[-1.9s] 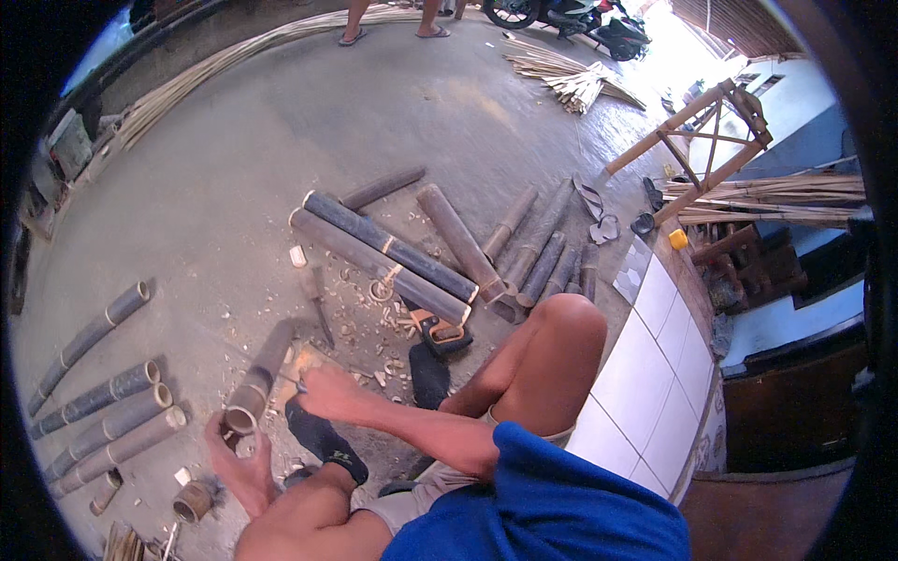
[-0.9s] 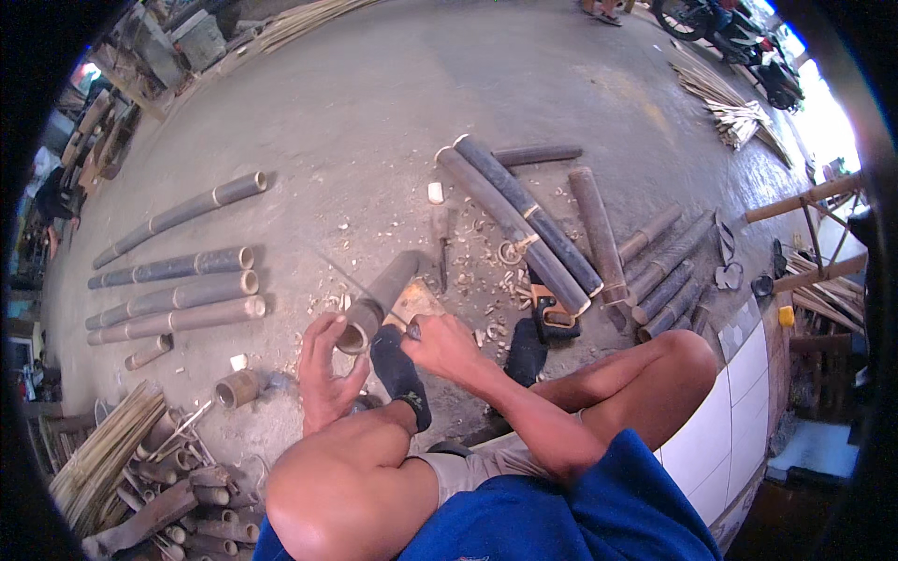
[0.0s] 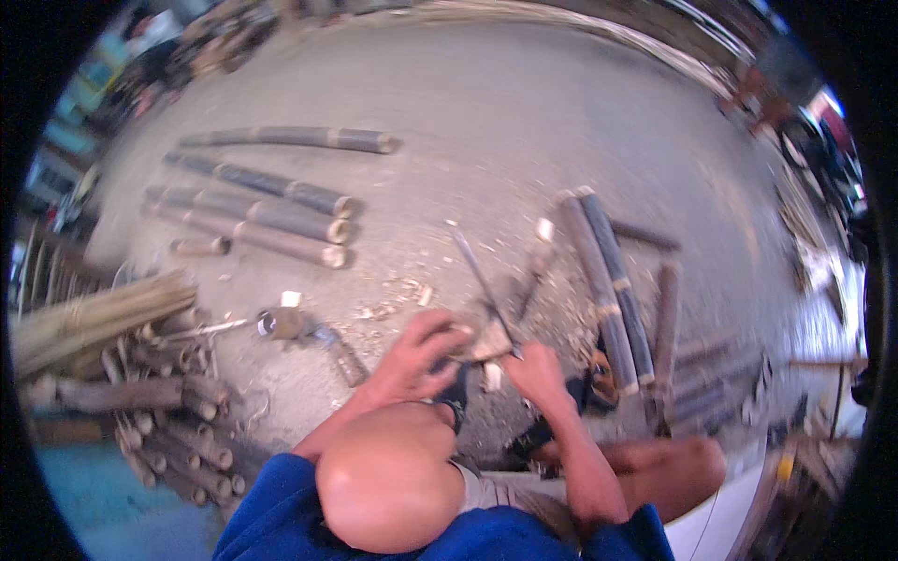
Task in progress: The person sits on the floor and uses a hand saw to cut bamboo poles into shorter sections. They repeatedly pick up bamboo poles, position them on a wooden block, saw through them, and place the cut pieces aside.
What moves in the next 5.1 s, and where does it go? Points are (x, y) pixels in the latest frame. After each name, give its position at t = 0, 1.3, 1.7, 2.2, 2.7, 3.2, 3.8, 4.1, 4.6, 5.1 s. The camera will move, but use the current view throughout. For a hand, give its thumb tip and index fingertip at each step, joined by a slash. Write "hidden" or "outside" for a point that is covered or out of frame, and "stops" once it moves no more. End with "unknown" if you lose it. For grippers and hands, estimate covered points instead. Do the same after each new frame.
machete with dark handle: (485, 290) (515, 302) (530, 326) (525, 331) stops
brown bamboo section: hidden (488, 311) (461, 294) (412, 301) (399, 279) (390, 299) (376, 414) (356, 477) (331, 499) hidden
slim light brown bamboo section: (708, 346) (708, 346) (708, 346) (710, 342) (717, 345) (522, 248) (294, 411) (291, 458) (307, 476) hidden
left hand: (452, 370)/(467, 335) (441, 363)/(461, 329) (437, 312)/(401, 274) (414, 306)/(406, 299) (355, 265)/(364, 261) (367, 279)/(373, 271) (311, 379)/(301, 366) (299, 434)/(279, 435) (297, 462)/(271, 488) (367, 407)/(334, 399)
right hand: (497, 360)/(509, 361) (515, 349)/(526, 358) (527, 362)/(537, 368) (676, 344)/(682, 361) (709, 340)/(694, 341) (513, 332)/(519, 317) (394, 404)/(383, 373) (437, 349)/(438, 333) (522, 359)/(518, 353) (589, 358)/(599, 351)

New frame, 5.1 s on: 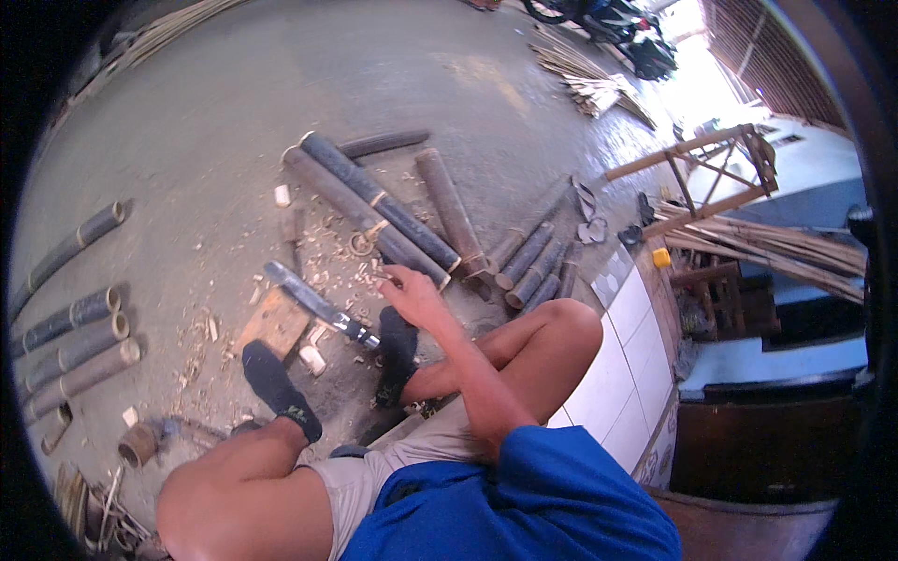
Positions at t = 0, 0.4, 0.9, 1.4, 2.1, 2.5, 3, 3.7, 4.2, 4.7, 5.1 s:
machete with dark handle: (320, 304) (320, 304) (320, 304) (320, 304) (319, 301) (318, 300) (243, 312) (212, 367) hidden hidden hidden
dark gray bamboo section with pale ring: (536, 272) (536, 272) (536, 272) (548, 270) (248, 308) (189, 335) (215, 360) (228, 363) (229, 360) (224, 363) (220, 364)
short dark bamboo section: (544, 292) (544, 292) (539, 299) (506, 335) hidden hidden hidden hidden hidden hidden hidden
left hand: (247, 460)/(223, 474) (262, 425)/(241, 433) (355, 396)/(333, 438) (406, 389)/(365, 429) (269, 324)/(234, 269) (171, 340)/(171, 325) (209, 395)/(170, 380) (231, 410)/(205, 390) (223, 402)/(205, 390) (210, 399)/(205, 393) (198, 401)/(200, 393)
right hand: (380, 284)/(389, 271) (630, 253)/(626, 243) (510, 310)/(516, 310) (533, 297)/(531, 296) (345, 287)/(340, 290) (346, 334)/(354, 311) (286, 360)/(303, 351) (268, 392)/(293, 395) (271, 372)/(294, 385) (263, 374)/(283, 382) (254, 380)/(280, 387)

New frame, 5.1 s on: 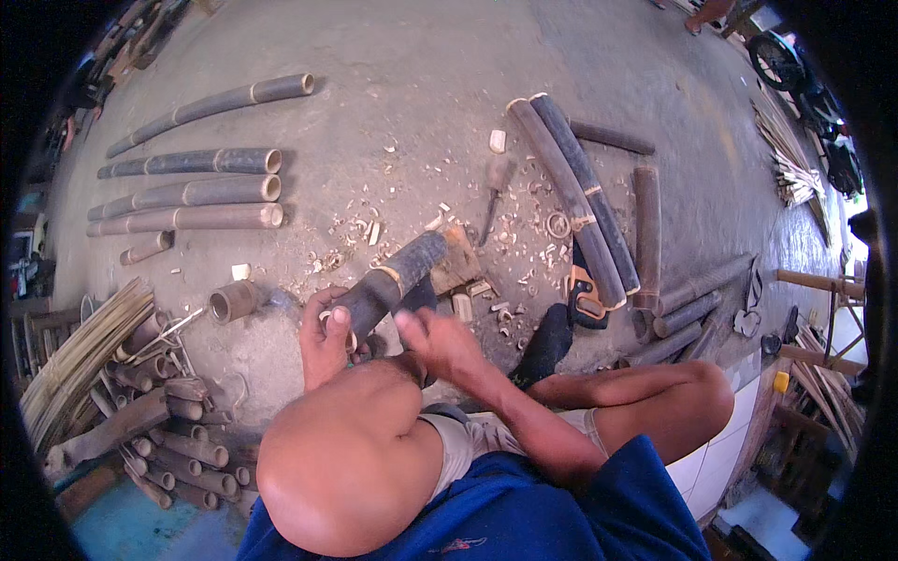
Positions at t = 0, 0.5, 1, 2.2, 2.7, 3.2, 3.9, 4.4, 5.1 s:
machete with dark handle: hidden hidden (330, 279) hidden hidden (376, 253) (389, 270) hidden hidden
dark gray bamboo section with pale ring: (386, 283) (382, 283) (373, 287) (388, 287) (385, 285) (378, 282) (379, 283) (370, 279) (368, 275)
left hand: (340, 306)/(341, 295) (323, 305)/(337, 296) (328, 317)/(326, 297) (333, 300)/(347, 298) (321, 296)/(350, 293) (329, 292)/(338, 280) (324, 298)/(343, 292) (306, 296)/(333, 286) (333, 298)/(332, 282)

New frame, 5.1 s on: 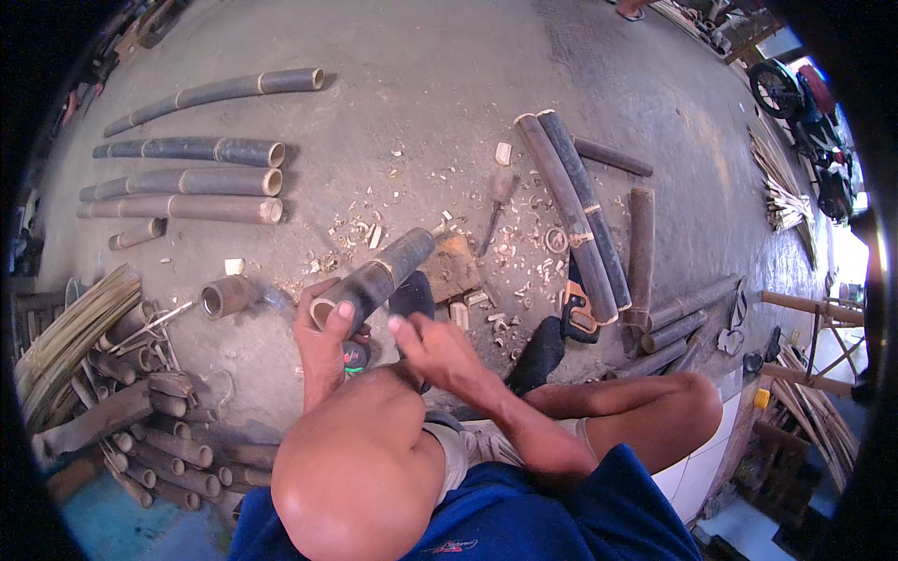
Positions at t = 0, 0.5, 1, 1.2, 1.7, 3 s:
machete with dark handle: hidden hidden hidden (359, 273) hidden (439, 224)
dark gray bamboo section with pale ring: (376, 279) (393, 287) (388, 287) (396, 284) (388, 279) (376, 254)
left hand: (341, 301)/(337, 284) (354, 298)/(351, 294) (334, 288)/(348, 284) (343, 287)/(352, 289) (319, 279)/(342, 290) (363, 240)/(351, 240)
right hand: (399, 317)/(415, 332) (435, 306)/(442, 323) (422, 309)/(432, 322) (416, 316)/(428, 331) (407, 315)/(423, 329) (466, 288)/(479, 286)

